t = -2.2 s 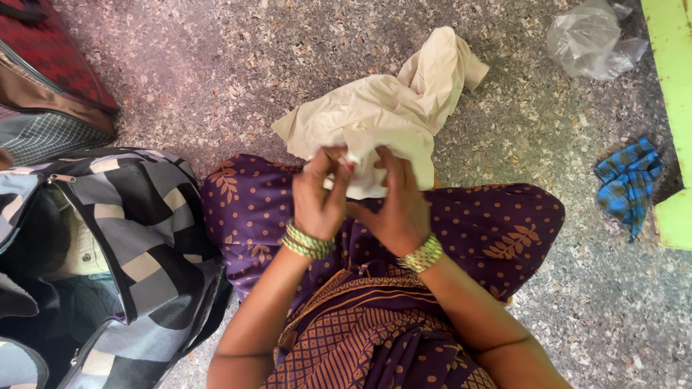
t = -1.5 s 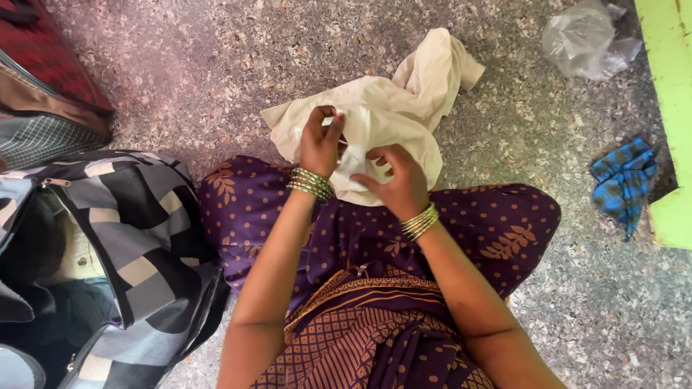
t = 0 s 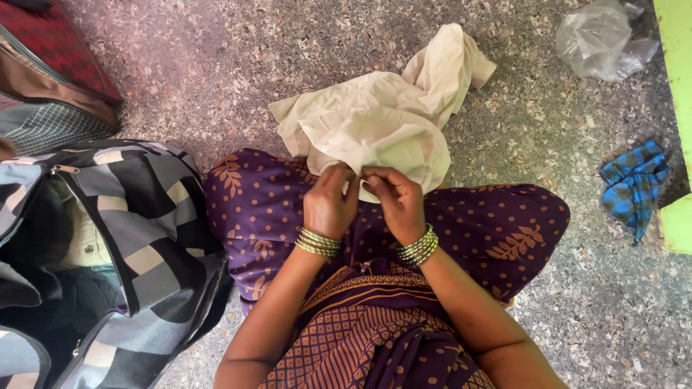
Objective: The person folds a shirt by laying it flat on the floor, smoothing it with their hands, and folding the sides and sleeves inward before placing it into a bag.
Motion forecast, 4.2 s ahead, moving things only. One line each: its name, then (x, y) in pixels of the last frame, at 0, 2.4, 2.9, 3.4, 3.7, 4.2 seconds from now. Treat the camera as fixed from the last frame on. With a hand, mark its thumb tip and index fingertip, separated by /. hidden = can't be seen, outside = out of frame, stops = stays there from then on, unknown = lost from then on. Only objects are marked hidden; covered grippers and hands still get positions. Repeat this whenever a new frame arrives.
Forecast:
cream button-up shirt: (381, 117) (357, 32) (392, 74) stops
right hand: (373, 179)/(366, 171) (552, 6)/outside (507, 131)/(521, 102) (453, 162)/(463, 132) (445, 143)/(450, 140) (354, 139)/(366, 108)

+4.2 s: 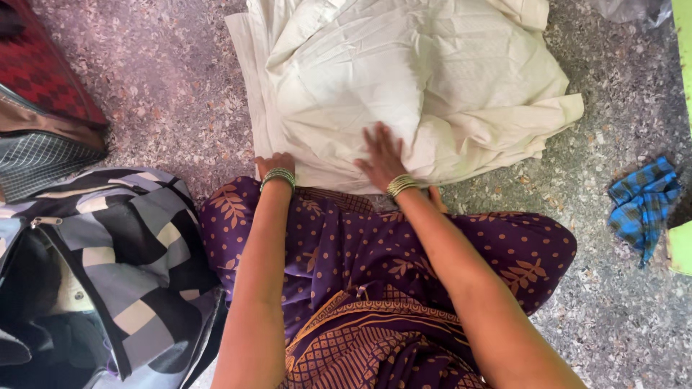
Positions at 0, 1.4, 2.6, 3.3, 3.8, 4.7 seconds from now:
cream button-up shirt: (398, 86) (426, 118) (396, 134) (389, 133) stops
left hand: (289, 166)/(285, 160) (241, 137)/(237, 129) (270, 126)/(257, 126) (363, 195)/(360, 186) stops
right hand: (356, 159)/(368, 126) (589, 101)/(586, 96) (472, 118)/(482, 110) (381, 196)/(396, 167) (378, 200)/(394, 170) (376, 199)/(388, 176)

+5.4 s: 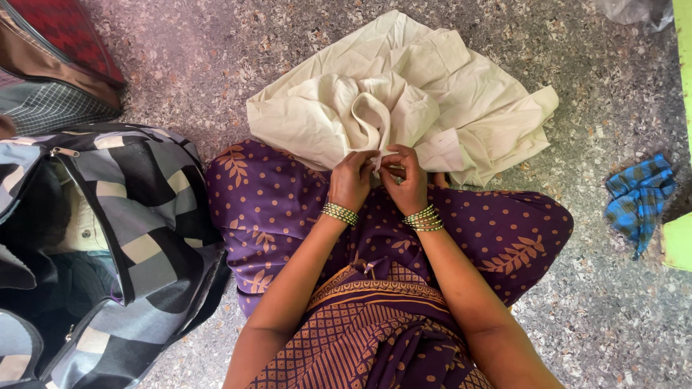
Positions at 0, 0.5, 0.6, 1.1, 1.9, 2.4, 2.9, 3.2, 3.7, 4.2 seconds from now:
left hand: (370, 164)/(376, 151) (378, 166)/(372, 155) (377, 164)/(372, 155) (374, 154)/(371, 147) (375, 155)/(372, 149) (358, 138)/(356, 132) (352, 156)/(353, 151) (357, 163)/(361, 156) (372, 168)/(366, 158) (371, 168)/(373, 158)
right hand: (381, 168)/(389, 146) (376, 170)/(388, 146) (374, 172)/(389, 146) (378, 165)/(397, 141) (385, 159)/(395, 147) (402, 121)/(417, 95) (370, 180)/(377, 168) (381, 155)/(380, 151) (381, 172)/(390, 140) (382, 168)/(399, 141)

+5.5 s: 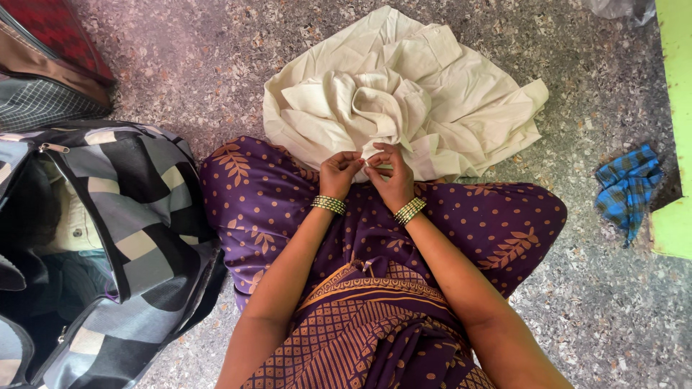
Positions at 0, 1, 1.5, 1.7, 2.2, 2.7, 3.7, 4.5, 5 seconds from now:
cream button-up shirt: (400, 93) (404, 96) (441, 64) (482, 47) (376, 86) (381, 95) (396, 105) (390, 111) (394, 111)
left hand: (362, 162)/(361, 156) (384, 186)/(386, 180) (341, 132)/(337, 122) (306, 111)/(305, 99) (345, 178)/(332, 154) (354, 155)/(349, 127) (366, 143)/(359, 140) (361, 154)/(359, 145) (359, 152)/(359, 147)
right hand: (366, 168)/(374, 146) (393, 143)/(410, 133) (540, 11)/outside unknown

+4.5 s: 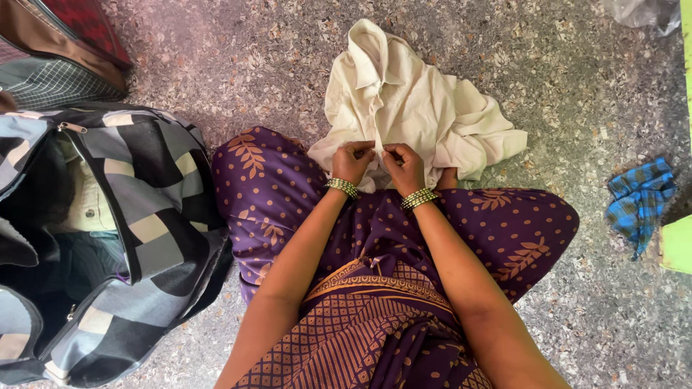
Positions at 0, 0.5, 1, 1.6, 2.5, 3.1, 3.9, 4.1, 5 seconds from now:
right hand: (384, 153)/(384, 149) (376, 154)/(381, 150) (379, 155)/(381, 152) (378, 153)/(385, 148) (383, 151)/(386, 148) (390, 152)/(391, 148) (381, 155)/(394, 129) (387, 153)/(400, 126) (385, 152)/(388, 140)

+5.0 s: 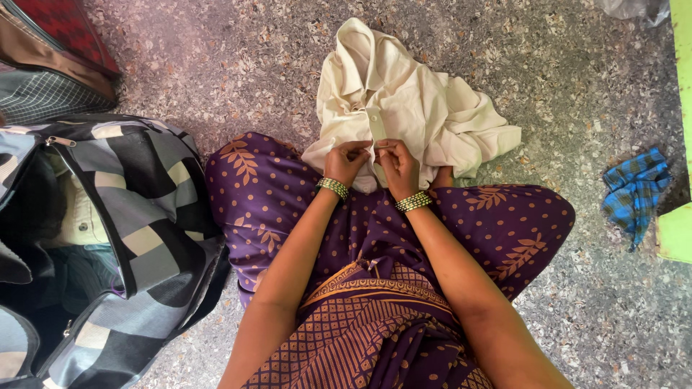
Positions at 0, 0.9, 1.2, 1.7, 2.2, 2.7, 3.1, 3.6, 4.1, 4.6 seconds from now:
left hand: (368, 156)/(369, 144) (362, 149)/(361, 147) (366, 149)/(361, 141) (364, 111)/(363, 101) (362, 178)/(362, 153) (370, 183)/(360, 162) (363, 173)/(359, 168) (373, 168)/(366, 160) stops
right hand: (378, 154)/(381, 140) (370, 157)/(376, 142) (373, 156)/(374, 151) (388, 146)/(388, 143) (394, 159)/(395, 150) (402, 152)/(399, 149) (385, 164)/(386, 156) (386, 156)/(388, 156) stops

